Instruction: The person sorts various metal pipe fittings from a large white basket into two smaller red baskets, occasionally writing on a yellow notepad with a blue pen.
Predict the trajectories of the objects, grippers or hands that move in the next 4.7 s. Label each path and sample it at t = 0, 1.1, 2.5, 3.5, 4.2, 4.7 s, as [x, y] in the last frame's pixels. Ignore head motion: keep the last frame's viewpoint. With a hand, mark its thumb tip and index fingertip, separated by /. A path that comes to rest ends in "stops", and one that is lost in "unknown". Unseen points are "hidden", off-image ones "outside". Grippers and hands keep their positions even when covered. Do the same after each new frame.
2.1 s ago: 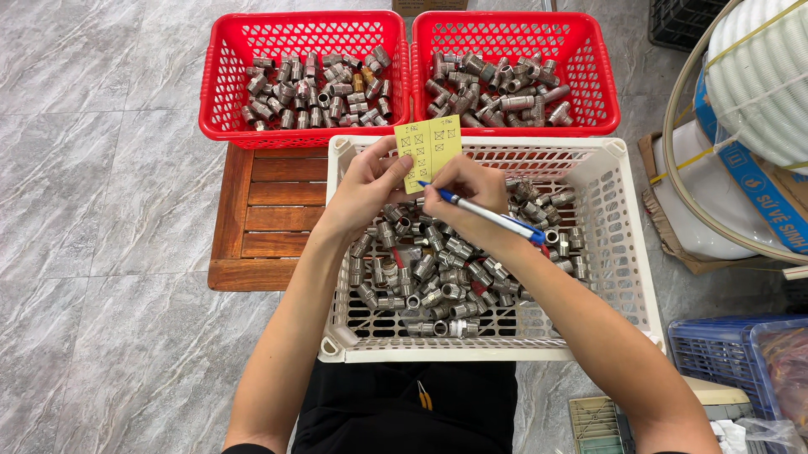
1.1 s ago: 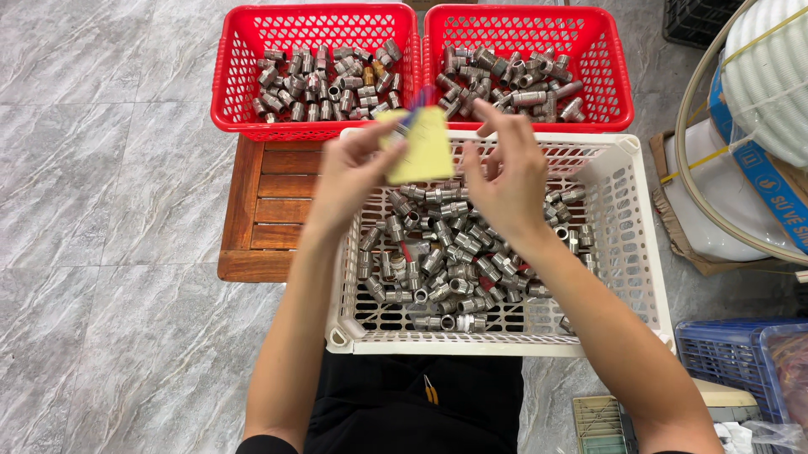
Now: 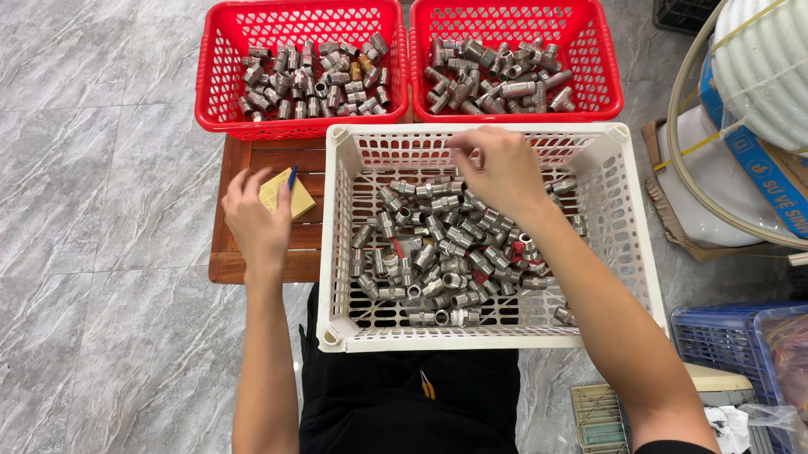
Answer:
blue and white pen: [289, 184] [279, 206] stops
metal tee pipe fitting: hidden hidden hidden [493, 192] [448, 132] [447, 137]
left hand: [284, 185]/[270, 170] [414, 236]/[427, 209] [426, 255]/[447, 222] [454, 241]/[448, 231] [438, 148]/[436, 117] [442, 146]/[445, 118]
right hand: [458, 154]/[447, 147] [510, 123]/[505, 117] [502, 195]/[492, 188] [496, 179]/[489, 184] [461, 151]/[457, 116] [456, 151]/[457, 123]

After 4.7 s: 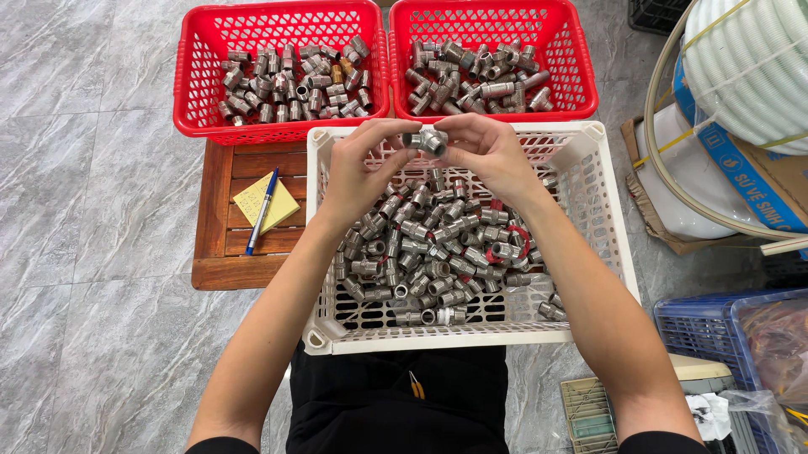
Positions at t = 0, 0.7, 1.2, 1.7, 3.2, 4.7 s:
left hand: [420, 149]/[422, 121] [415, 149]/[416, 121] [412, 143]/[408, 117] [409, 146]/[406, 121] [397, 137]/[412, 113] [415, 160]/[406, 130]
right hand: [435, 154]/[435, 126] [434, 159]/[430, 132] [435, 148]/[437, 120] [435, 152]/[437, 122] [425, 163]/[429, 124] [418, 154]/[396, 146]

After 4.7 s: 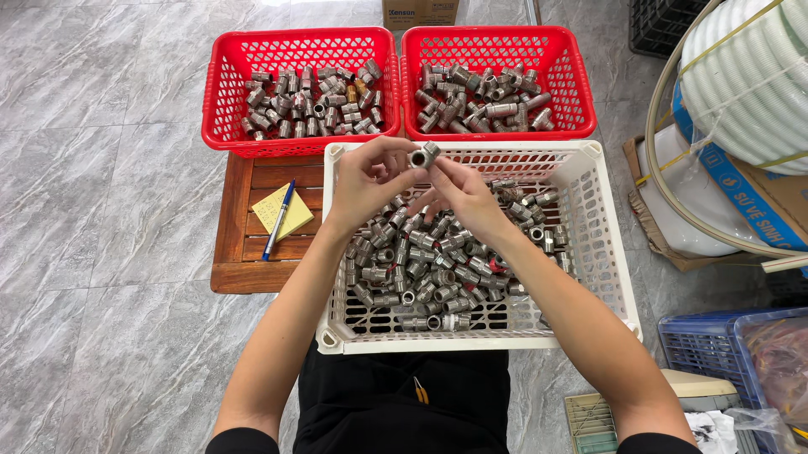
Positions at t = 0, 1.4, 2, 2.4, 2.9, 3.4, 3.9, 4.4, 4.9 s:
yellow notepad: [282, 212] [282, 212] [282, 212] [282, 212] [280, 208] [244, 176] [393, 182] [399, 190] [391, 181]
blue and white pen: [279, 221] [279, 221] [279, 221] [279, 221] [287, 221] [257, 185] [402, 201] [470, 202] [451, 224]
metal tee pipe fitting: [424, 155] [527, 113] hidden hidden hidden hidden hidden hidden hidden
left hand: [424, 173]/[417, 146] [408, 166]/[415, 158] [260, 217]/[241, 223] [278, 219]/[254, 226] [302, 224]/[269, 214] [277, 177]/[253, 175] [422, 206]/[404, 181] [395, 182]/[402, 191] [382, 173]/[396, 185]
right hand: [427, 168]/[407, 160] [529, 114]/[526, 106] [490, 130]/[488, 125] [486, 135]/[483, 133] [484, 136]/[482, 133] [482, 132]/[478, 127] [430, 179]/[412, 173] [447, 172]/[445, 168] [403, 210]/[399, 197]

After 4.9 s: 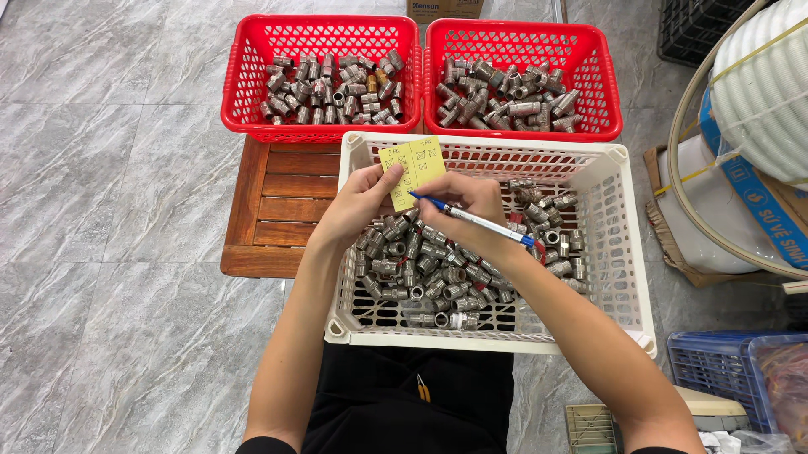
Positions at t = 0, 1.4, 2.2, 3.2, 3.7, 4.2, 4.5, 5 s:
blue and white pen: [473, 219] [468, 234] [465, 237] [460, 236] [459, 236] [481, 220] stops
left hand: [403, 164]/[416, 178] [400, 183]/[416, 173] [402, 187]/[419, 178] [400, 185]/[420, 178] [401, 186]/[419, 179] [414, 181]/[415, 168] [416, 182]/[412, 166] [418, 188]/[407, 168]
right hand: [422, 203]/[419, 190] [420, 210]/[432, 212] [416, 213]/[428, 215] [416, 213]/[425, 215] [415, 213]/[424, 215] [431, 192]/[435, 185] [426, 195]/[431, 187] [431, 190]/[439, 183]

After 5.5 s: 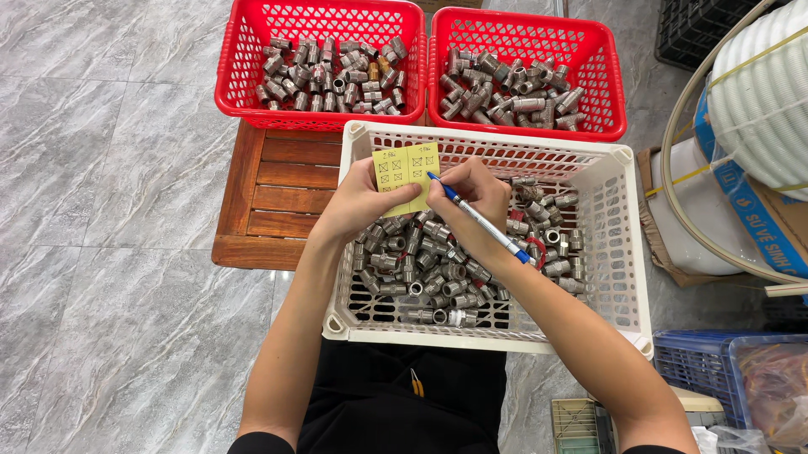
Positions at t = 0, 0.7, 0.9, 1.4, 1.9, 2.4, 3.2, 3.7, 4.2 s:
yellow notepad: [407, 178] [413, 187] [415, 194] [348, 147] [302, 190] stops
blue and white pen: [480, 218] [470, 208] [438, 193] [344, 143] [301, 185] stops
left hand: [426, 188]/[418, 173] [426, 188]/[423, 178] [430, 188]/[426, 187] [349, 131]/[347, 133] [316, 180]/[288, 177] [299, 181]/[258, 179] [455, 218]/[457, 205] [465, 185]/[445, 179] [467, 184]/[461, 177]
right hand: [435, 186]/[444, 185] [444, 162]/[445, 156] [458, 166]/[450, 133] [492, 144]/[495, 114] [498, 145]/[495, 133] [491, 178]/[487, 172] [495, 222]/[498, 219] [491, 250]/[489, 236] [492, 249]/[484, 235]

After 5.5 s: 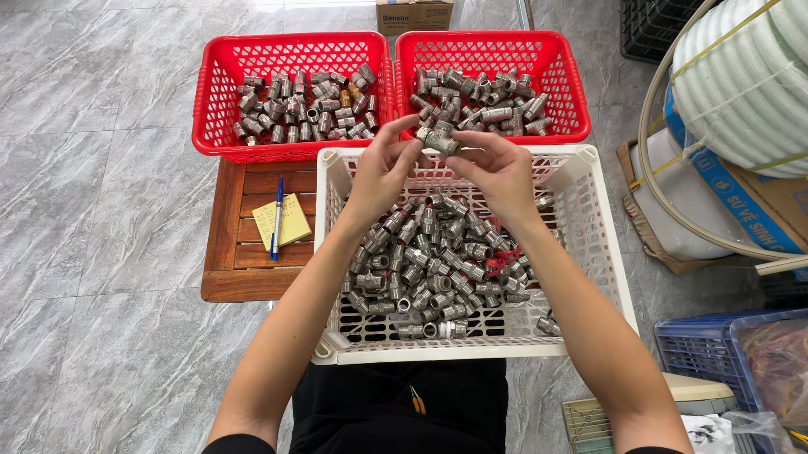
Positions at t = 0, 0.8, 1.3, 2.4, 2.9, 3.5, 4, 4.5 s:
left hand: [419, 144]/[421, 118] [446, 171]/[418, 127] [447, 168]/[435, 145] [440, 152]/[438, 118] [428, 145]/[426, 120] [415, 144]/[421, 130] [273, 183]/[254, 186] [294, 227]/[262, 224]
right hand: [446, 164]/[454, 134] [432, 168]/[440, 154] [447, 165]/[458, 143] [474, 142]/[449, 129] [451, 154]/[453, 129] [531, 115]/[559, 87] [492, 123]/[492, 117] [463, 150]/[460, 143]

